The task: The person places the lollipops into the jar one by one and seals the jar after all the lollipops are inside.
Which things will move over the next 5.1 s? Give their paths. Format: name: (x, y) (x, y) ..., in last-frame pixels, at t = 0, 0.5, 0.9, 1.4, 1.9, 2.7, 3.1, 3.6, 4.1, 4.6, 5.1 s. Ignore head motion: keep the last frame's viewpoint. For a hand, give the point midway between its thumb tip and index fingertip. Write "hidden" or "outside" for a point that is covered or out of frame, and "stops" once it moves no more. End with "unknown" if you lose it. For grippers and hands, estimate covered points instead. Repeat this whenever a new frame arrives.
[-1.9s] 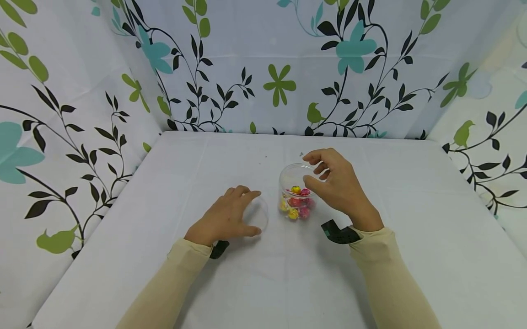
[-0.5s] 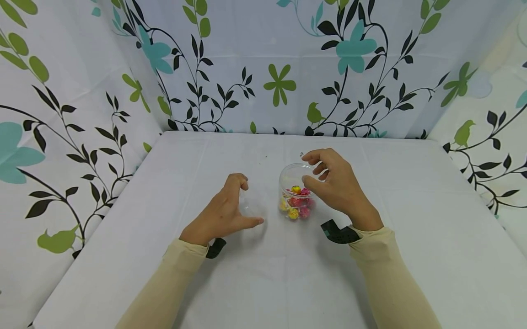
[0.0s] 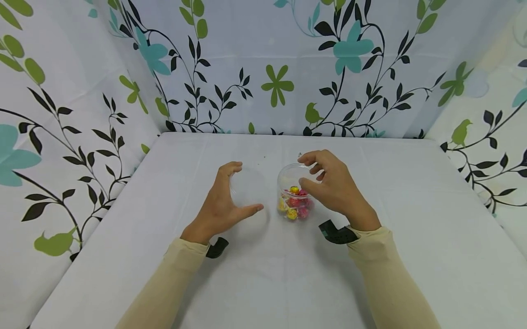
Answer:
clear round plastic jar lid: (249, 188) (271, 177) (288, 175) (299, 177) stops
left hand: (247, 187) (268, 180) (284, 177) (294, 177) (294, 180) (291, 182) stops
right hand: (296, 171) (290, 176) (295, 176) (304, 177) (304, 180) (300, 187) (297, 190) (295, 188) stops

